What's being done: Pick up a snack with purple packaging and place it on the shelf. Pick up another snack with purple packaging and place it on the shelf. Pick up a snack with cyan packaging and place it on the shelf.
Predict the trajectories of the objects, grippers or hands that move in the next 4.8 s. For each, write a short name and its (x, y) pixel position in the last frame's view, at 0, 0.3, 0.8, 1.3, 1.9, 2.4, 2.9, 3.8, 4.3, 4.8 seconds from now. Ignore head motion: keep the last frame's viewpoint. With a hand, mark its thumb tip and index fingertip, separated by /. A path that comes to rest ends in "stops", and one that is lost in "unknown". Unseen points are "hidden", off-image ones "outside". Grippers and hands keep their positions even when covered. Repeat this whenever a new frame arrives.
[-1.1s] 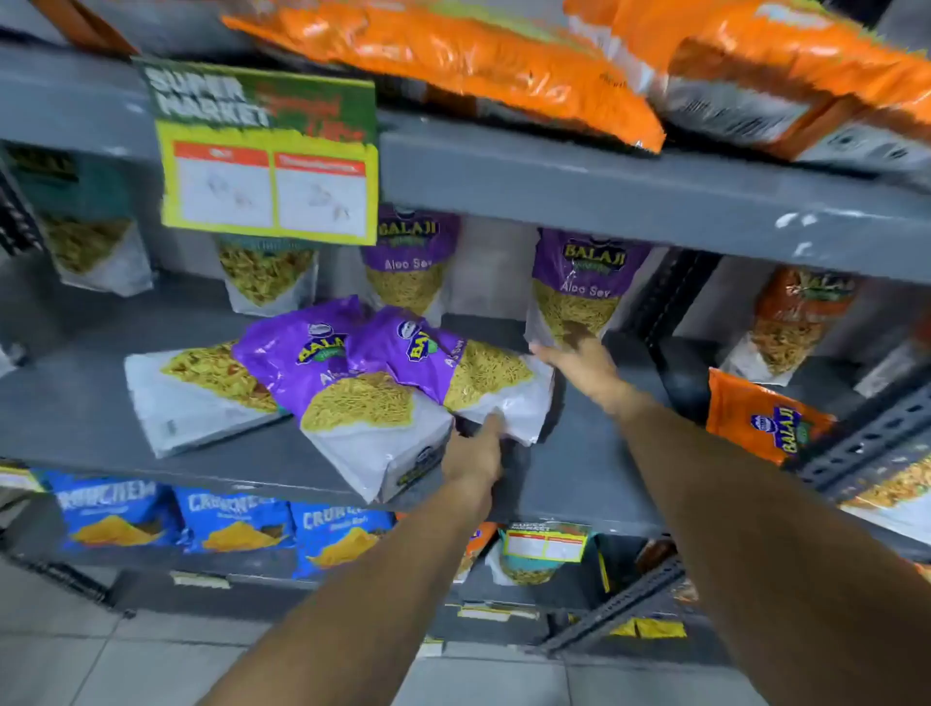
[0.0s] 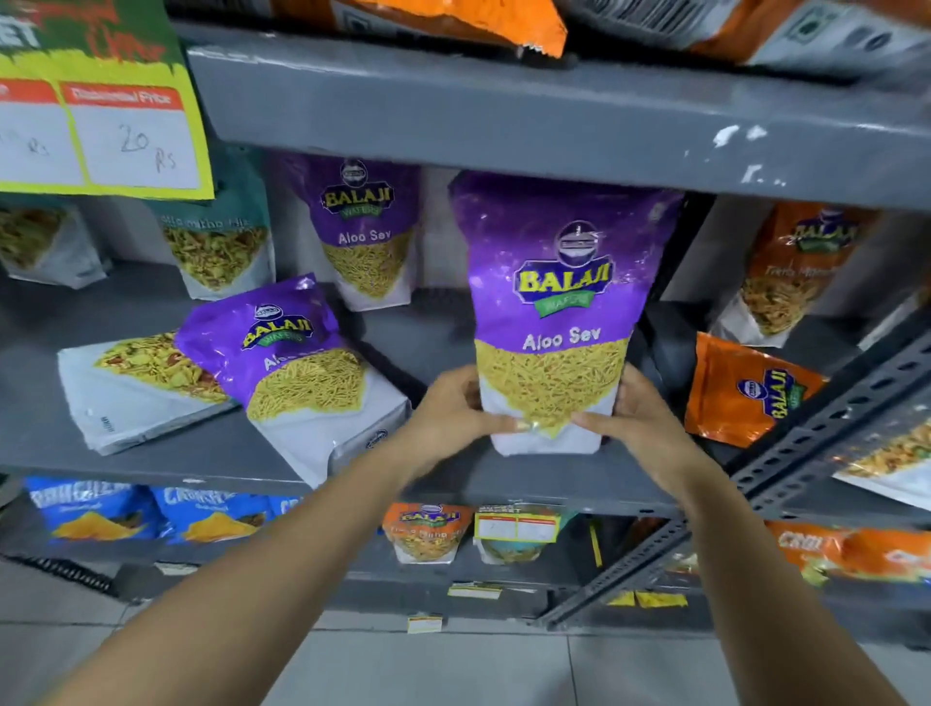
purple Balaji Aloo Sev pouch: (556, 313) (566, 296) (566, 321) stops
purple Balaji Aloo Sev pouch: (295, 374) (295, 374) (294, 380) (296, 385) (350, 316) (329, 308) stops
cyan Balaji Khatta Mitha Mix pouch: (145, 384) (145, 384) (145, 384) (145, 384) (145, 384) (174, 364) (94, 361) (48, 275) (123, 282) (97, 282)
left hand: (523, 435)/(518, 391) (529, 402)/(516, 365) (279, 385)/(228, 378) (263, 463)/(276, 440) (311, 371)/(317, 334) (146, 321)/(129, 334) (35, 371)/(27, 390) outside (63, 357)/(88, 319) (32, 367)/outside
right hand: (572, 422)/(575, 369) (565, 393)/(576, 351) (376, 366)/(393, 380) (327, 465)/(353, 441) (369, 381)/(388, 333) (237, 393)/(245, 405) (118, 410)/(136, 400) (109, 244)/(142, 232) (107, 374)/(156, 334) (106, 382)/(175, 326)

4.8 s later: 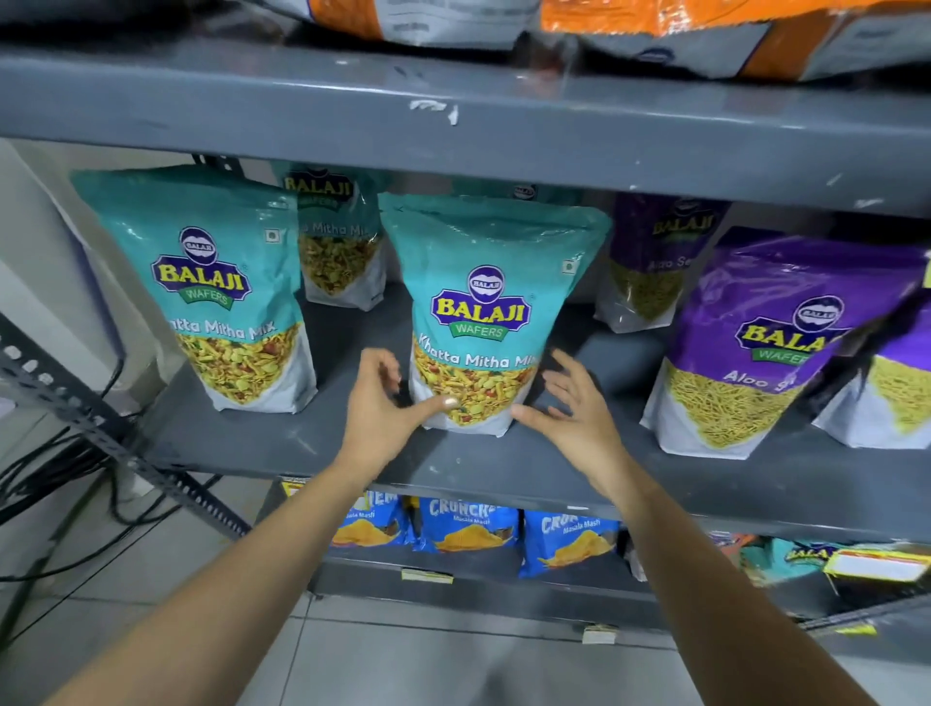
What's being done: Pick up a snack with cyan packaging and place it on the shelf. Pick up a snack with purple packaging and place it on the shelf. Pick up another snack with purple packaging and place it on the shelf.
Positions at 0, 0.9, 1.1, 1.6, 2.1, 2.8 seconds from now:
purple Balaji Aloo Sev pouch: (893, 378) (893, 378) (893, 378) (893, 378) (893, 378) outside
purple Balaji Aloo Sev pouch: (767, 345) (734, 343) (750, 340) (726, 344) (741, 345) (741, 345)
cyan Balaji Khatta Mitha Mix pouch: (480, 314) (446, 319) stops
left hand: (451, 397)/(402, 376) (706, 397)/(663, 359) (686, 271)/(690, 264) (688, 398)/(651, 359) (758, 445)/(725, 465) outside/(921, 401)
right hand: (512, 412)/(545, 356) (729, 410)/(740, 375) (839, 296)/(850, 307) (726, 411)/(725, 368) outside outside

